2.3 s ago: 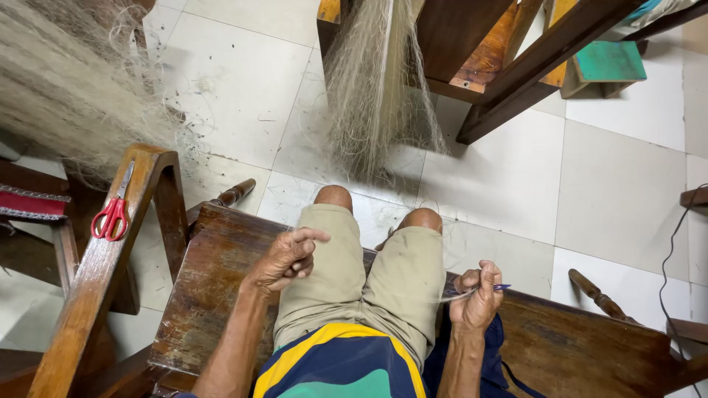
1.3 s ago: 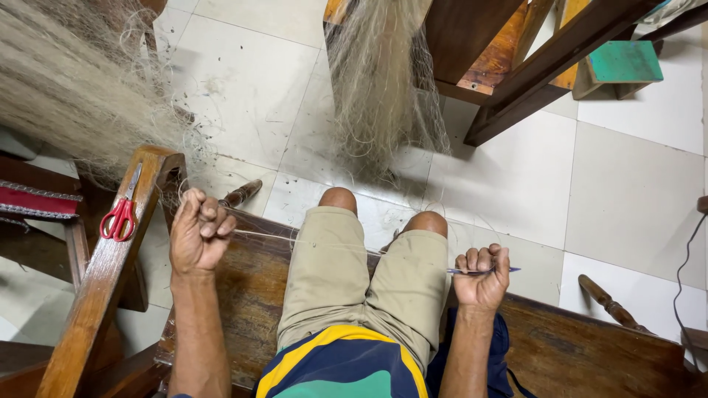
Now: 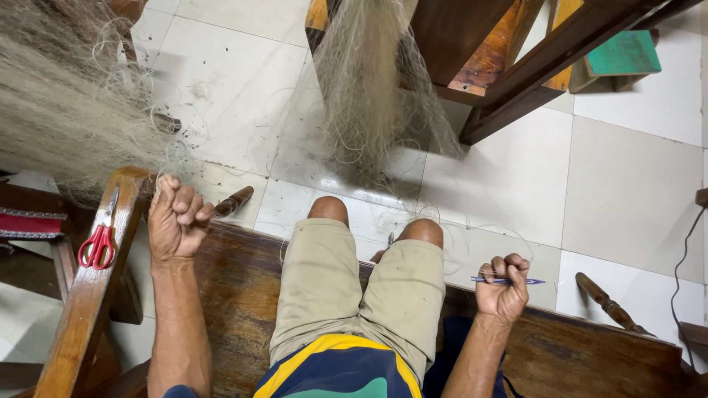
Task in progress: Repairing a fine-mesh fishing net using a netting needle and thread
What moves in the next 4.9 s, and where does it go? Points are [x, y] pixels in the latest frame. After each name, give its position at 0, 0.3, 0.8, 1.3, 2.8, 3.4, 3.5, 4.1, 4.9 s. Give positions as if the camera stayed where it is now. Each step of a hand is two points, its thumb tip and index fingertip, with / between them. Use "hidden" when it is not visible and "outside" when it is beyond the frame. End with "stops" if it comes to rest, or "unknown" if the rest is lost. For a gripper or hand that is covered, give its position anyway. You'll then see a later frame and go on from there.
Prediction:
blue netting needle: [508, 281] [525, 278] [526, 285] [535, 280] [538, 288] [506, 258] [509, 256] [525, 244] [558, 222]
fine-mesh fishing net: [371, 86] [371, 87] [370, 93] [357, 85] [370, 92] [370, 82] [372, 83] [375, 90] [377, 102]
white nylon line: [337, 256] [344, 255] [349, 255] [351, 260] [360, 264] [372, 259] stops
left hand: [164, 178]/[172, 182] [200, 175]/[209, 171] [192, 167]/[195, 171] [187, 160]/[195, 167] [214, 179]/[216, 185] [250, 192]/[250, 196] [264, 191]/[263, 191] [265, 215]/[263, 208] [276, 221]/[276, 215]
right hand: [510, 266]/[525, 262] [541, 273]/[542, 262] [537, 259]/[541, 273] [554, 256]/[547, 264] [545, 259]/[541, 266] [490, 242]/[485, 249] [488, 237]/[480, 245] [489, 233]/[481, 237] [544, 202]/[546, 202]

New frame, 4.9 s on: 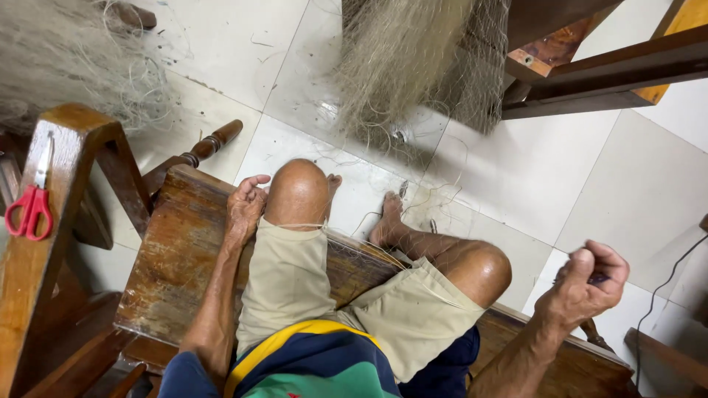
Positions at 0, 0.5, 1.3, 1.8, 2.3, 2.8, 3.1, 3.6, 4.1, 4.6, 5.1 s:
blue netting needle: [597, 277] [508, 243] [391, 197] [461, 201] [457, 198] [400, 213] [397, 217] [381, 245] [372, 257] [347, 271] [364, 277]
fine-mesh fishing net: [420, 64] [418, 61] [415, 64] [421, 74] [417, 64] [407, 47] [414, 43] stops
white nylon line: [367, 243] [363, 236] [360, 223] [386, 223] [387, 214] [331, 239] [325, 224] [353, 233] [353, 252] [331, 260] [337, 245]
left hand: [269, 186]/[269, 177] [258, 169]/[260, 161] [313, 170]/[314, 165] [374, 179]/[344, 177] [345, 156]/[354, 158] [203, 200]/[200, 152] [211, 199]/[210, 166] [288, 198]/[284, 175] [282, 226]/[277, 206] [366, 191]/[349, 152] [341, 199]/[300, 147]
right hand: [589, 251]/[591, 249] [417, 187]/[404, 180] [371, 194]/[363, 194] [463, 183]/[449, 184] [454, 184]/[443, 183] [380, 213]/[383, 204] [377, 216]/[381, 208] [368, 228]/[371, 227] [362, 244]/[363, 241] [339, 258]/[337, 250] [358, 264]/[348, 243]

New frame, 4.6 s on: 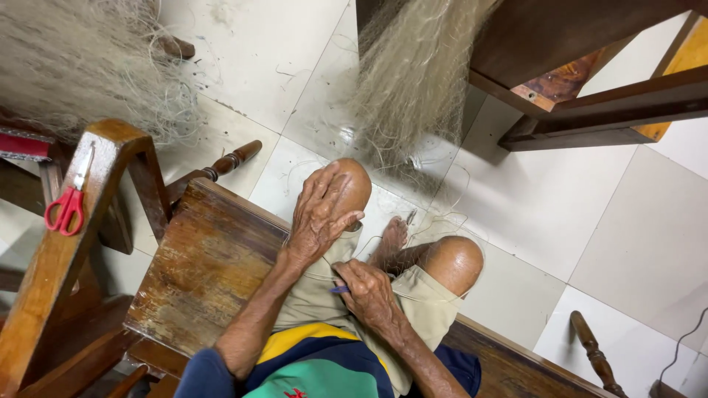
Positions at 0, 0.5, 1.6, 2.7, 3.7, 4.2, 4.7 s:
blue netting needle: [341, 290] [354, 296] [438, 205] [478, 270] [491, 274] [500, 280] [586, 297]
fine-mesh fishing net: [415, 75] [415, 75] [423, 85] [421, 93] [413, 98] [416, 96] [408, 91]
white nylon line: [323, 276] [341, 260] [359, 257] stops
left hand: [364, 213]/[350, 175] [340, 219]/[303, 168] [332, 215]/[303, 168] [331, 220]/[301, 167] [309, 198]/[299, 170] [292, 193]/[279, 166] [285, 193]/[271, 166]
right hand: [334, 277]/[333, 268] [349, 283]/[342, 261] [421, 218]/[439, 207] [470, 262]/[467, 260] [505, 257]/[499, 243] [525, 256]/[521, 246] [613, 292]/[599, 278]

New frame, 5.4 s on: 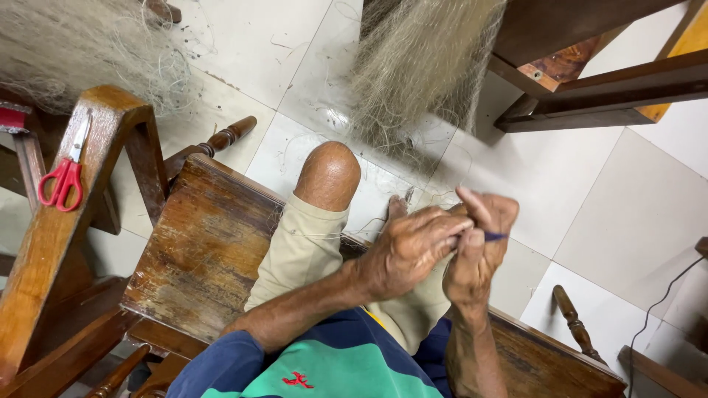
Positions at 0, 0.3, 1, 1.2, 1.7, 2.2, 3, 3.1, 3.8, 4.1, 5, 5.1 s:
blue netting needle: [478, 237] [434, 146] [391, 114] [414, 182] [400, 147] [379, 113] [319, 131] [348, 146] [392, 159] [380, 151] [406, 205] [403, 198]
fine-mesh fishing net: [426, 66] [430, 62] [437, 66] [429, 71] [426, 68] [431, 70] [425, 76] [425, 75] [427, 77] stops
left hand: [457, 238]/[470, 210] [434, 146]/[447, 138] [407, 126]/[417, 120] [429, 195]/[433, 176] [415, 167]/[412, 157] [408, 124]/[402, 127] [332, 129]/[340, 116] [354, 151]/[371, 137] [407, 172]/[402, 170] [399, 165]/[395, 163] [404, 205]/[422, 184] [410, 200]/[422, 189]
right hand: [479, 228]/[461, 188] [425, 208]/[424, 176] [433, 197]/[430, 200] [420, 185]/[423, 188] [430, 170]/[429, 175] [442, 169]/[440, 176] [428, 202]/[431, 207] [407, 199]/[409, 206] [417, 179]/[420, 186] [435, 183]/[435, 190] [411, 202]/[416, 200] [409, 201]/[414, 201]

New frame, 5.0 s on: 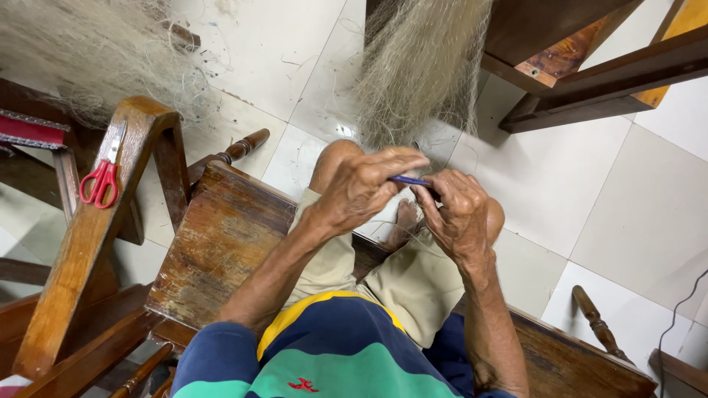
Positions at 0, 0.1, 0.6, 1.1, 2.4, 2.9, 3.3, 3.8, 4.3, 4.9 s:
blue netting needle: [409, 181] [407, 179] [403, 146] [392, 113] [403, 98] [407, 103] [407, 102] [329, 69] [280, 145] [268, 89]
fine-mesh fishing net: [423, 69] [424, 70] [425, 68] [427, 66] [428, 54] stops
left hand: [407, 180]/[423, 163] [413, 180]/[425, 170] [419, 154]/[416, 152] [413, 119]/[409, 116] [410, 102]/[410, 99] [411, 106]/[413, 103] [417, 104]/[418, 95] [337, 73]/[347, 65] [287, 146]/[299, 154] [276, 93]/[283, 97]
right hand: [415, 183]/[420, 182] [414, 183]/[418, 183] [428, 159]/[429, 165] [447, 143]/[443, 144] [431, 106]/[429, 107] [428, 109]/[426, 112] [431, 109]/[429, 110] [437, 118]/[440, 122] [442, 116]/[441, 119] [446, 117]/[448, 123]

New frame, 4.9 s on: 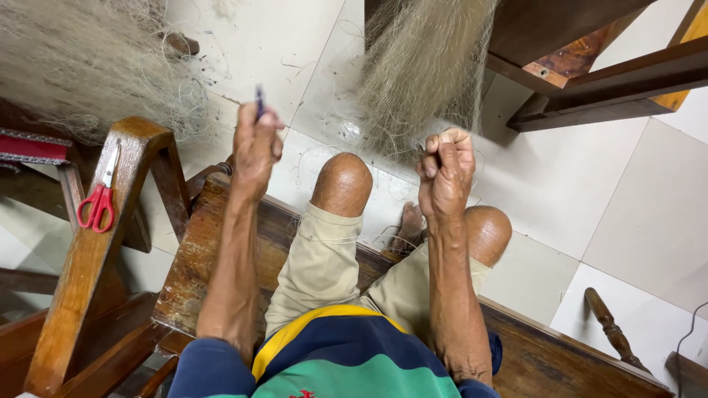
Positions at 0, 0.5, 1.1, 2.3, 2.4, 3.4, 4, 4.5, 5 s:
blue netting needle: [260, 108] [438, 118] [437, 103] [441, 155] [442, 156] [448, 289] [439, 282] [453, 308] [408, 211]
fine-mesh fishing net: [426, 72] [442, 53] [448, 45] [438, 44] [439, 44] [428, 56] [422, 61] stops
left hand: [267, 112]/[276, 115] [425, 96]/[429, 107] [447, 93]/[444, 104] [440, 162]/[448, 146] [443, 161]/[449, 149] [451, 292]/[459, 283] [441, 285]/[449, 277] [458, 309]/[463, 306] [416, 200]/[417, 201]
right hand: [446, 133]/[449, 139] [458, 142]/[459, 145] [457, 142]/[457, 148] [436, 141]/[439, 145] [437, 142]/[439, 146] [440, 146]/[441, 149] [458, 154]/[460, 158] stops

